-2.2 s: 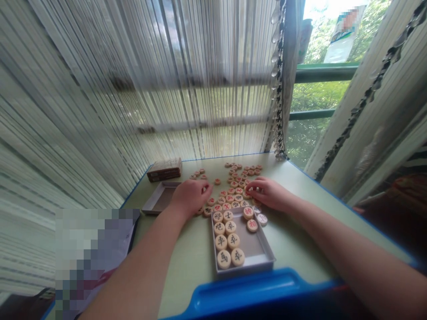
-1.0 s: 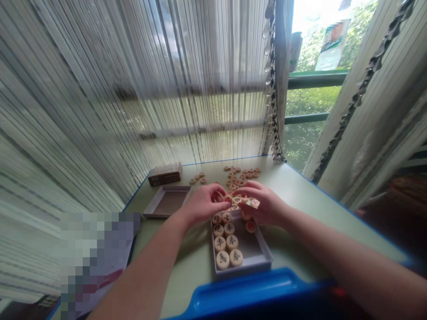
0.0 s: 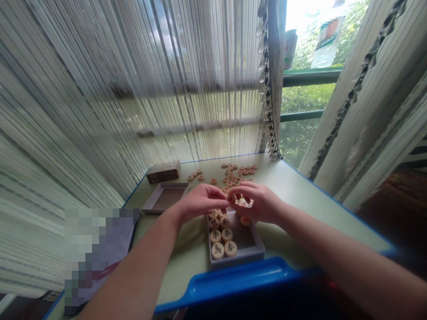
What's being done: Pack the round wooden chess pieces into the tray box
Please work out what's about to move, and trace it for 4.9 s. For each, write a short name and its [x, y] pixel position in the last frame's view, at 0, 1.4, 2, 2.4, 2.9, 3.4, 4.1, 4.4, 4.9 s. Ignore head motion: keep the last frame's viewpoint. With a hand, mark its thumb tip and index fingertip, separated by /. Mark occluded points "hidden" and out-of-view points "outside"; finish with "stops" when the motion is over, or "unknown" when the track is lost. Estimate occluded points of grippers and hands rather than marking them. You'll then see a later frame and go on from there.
round wooden chess piece with red character: [231, 198] [244, 217] stops
left hand: [231, 205]/[230, 204] [212, 188]/[210, 193] [210, 188]/[207, 192] [203, 192]/[209, 187] [198, 190]/[204, 182] [197, 191]/[201, 185] [201, 199]/[207, 188] [203, 196]/[206, 195] [210, 186]/[209, 180]
right hand: [233, 206]/[229, 199] [247, 225]/[244, 220] [248, 224]/[245, 221] [250, 224]/[245, 222] [250, 222]/[246, 217] [234, 199]/[230, 195] [229, 191]/[225, 187] [233, 187]/[230, 186] [234, 187]/[231, 183]

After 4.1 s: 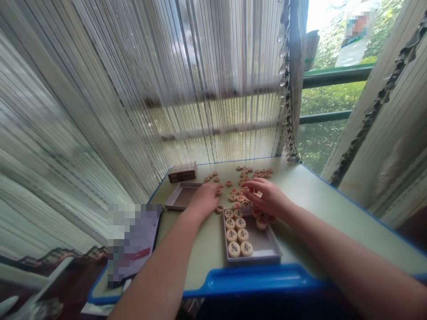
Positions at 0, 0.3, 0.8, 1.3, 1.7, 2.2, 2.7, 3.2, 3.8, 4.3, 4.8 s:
round wooden chess piece with red character: [220, 191] [222, 192] [223, 184] [243, 188] [241, 187] [242, 187] [243, 188] [250, 187] [263, 236] [265, 244] [265, 244]
left hand: [217, 198]/[222, 188] [219, 195]/[221, 194] [226, 185]/[225, 180] [244, 190]/[246, 185] [244, 188]/[242, 185] [242, 189]/[243, 185] [244, 192]/[244, 185] [229, 186]/[234, 185] [221, 185]/[225, 184] [211, 209]/[210, 224] [212, 210]/[209, 223]
right hand: [244, 192]/[241, 187] [249, 188]/[246, 187] [250, 188]/[246, 184] [245, 194]/[243, 191] [244, 194]/[242, 187] [242, 194]/[244, 187] [242, 195]/[245, 188] [249, 195]/[250, 189] [265, 242]/[262, 231] [265, 245]/[261, 234] [271, 253]/[263, 247]

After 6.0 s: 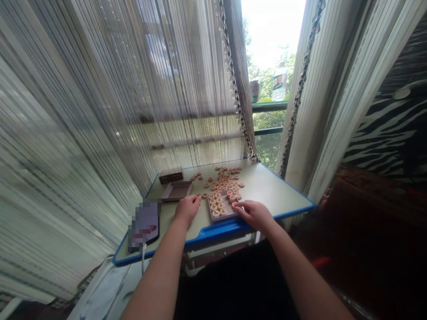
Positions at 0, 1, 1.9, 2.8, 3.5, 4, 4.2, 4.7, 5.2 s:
left hand: [200, 197]/[199, 207] [200, 198]/[198, 208] [201, 199]/[199, 209] [207, 188]/[214, 186] [211, 186]/[216, 186] [210, 185]/[213, 187] [209, 185]/[212, 186] [207, 184]/[209, 183] [208, 184]/[215, 180]
right hand: [237, 208]/[233, 207] [237, 207]/[236, 208] [242, 204]/[237, 206] [228, 184]/[226, 185] [230, 184]/[228, 186] [230, 183]/[224, 184] [235, 178]/[230, 180] [238, 180]/[235, 182] [223, 179]/[220, 181]

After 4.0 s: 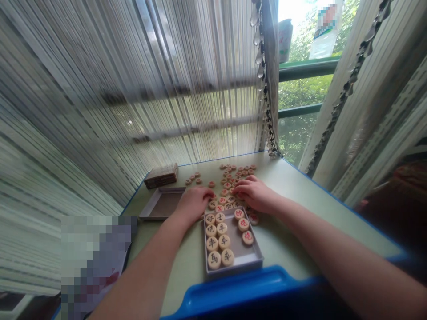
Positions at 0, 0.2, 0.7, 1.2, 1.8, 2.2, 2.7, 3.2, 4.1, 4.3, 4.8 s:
round wooden chess piece with red character: hidden hidden hidden hidden hidden hidden hidden hidden [235, 190] [235, 189] [243, 200]
left hand: [210, 196]/[215, 197] [209, 196]/[215, 195] [206, 195]/[210, 191] [208, 194]/[219, 188] [220, 201]/[228, 197] [215, 199]/[222, 197] [216, 195]/[220, 195] [216, 193]/[216, 195] [215, 194]/[213, 197] stops
right hand: [240, 194]/[231, 194] [248, 186]/[241, 187] [253, 189]/[247, 190] [230, 189]/[225, 189] [228, 193]/[225, 195] [229, 201]/[224, 201] [229, 201]/[226, 200] [233, 196]/[232, 197] [233, 196]/[230, 190] [233, 193]/[231, 188] [243, 209]/[240, 200]

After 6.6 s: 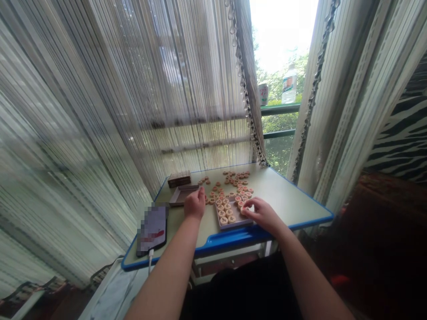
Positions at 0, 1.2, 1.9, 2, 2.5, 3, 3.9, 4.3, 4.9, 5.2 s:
left hand: [203, 188]/[206, 199] [212, 191]/[219, 190] [217, 187]/[219, 189] [218, 188]/[219, 190] [219, 186]/[220, 185] [219, 186]/[219, 186] [219, 185]/[218, 187] [215, 185]/[214, 189] stops
right hand: [244, 209]/[244, 209] [245, 194]/[243, 197] [240, 185]/[239, 185] [240, 185]/[239, 185] [240, 186]/[239, 186] [240, 186]/[238, 186] [234, 181]/[231, 180] [230, 179]/[230, 179] stops

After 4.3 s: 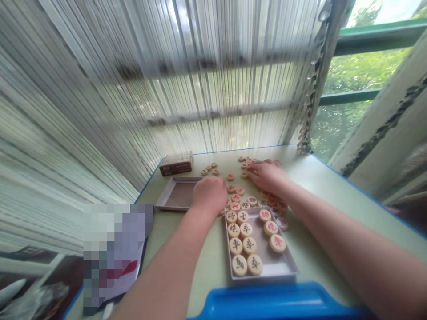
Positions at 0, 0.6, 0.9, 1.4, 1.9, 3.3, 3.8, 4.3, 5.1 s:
round wooden chess piece: hidden [250, 168] [251, 167] [248, 172] [234, 177] [292, 271] [275, 265] [281, 266] [280, 263]
left hand: [225, 183]/[224, 187] [229, 183]/[228, 187] [226, 180]/[226, 185] [226, 180]/[227, 184] [237, 183]/[234, 175] [235, 184]/[238, 182] [196, 214]/[207, 209] [199, 213]/[208, 210] [201, 211]/[210, 208]
right hand: [249, 172]/[249, 170] [246, 170]/[248, 167] [249, 168]/[249, 171] [252, 173]/[253, 170] [238, 178]/[237, 176] [298, 282]/[291, 260] [279, 281]/[274, 267] [281, 275]/[275, 269] [280, 270]/[276, 269]

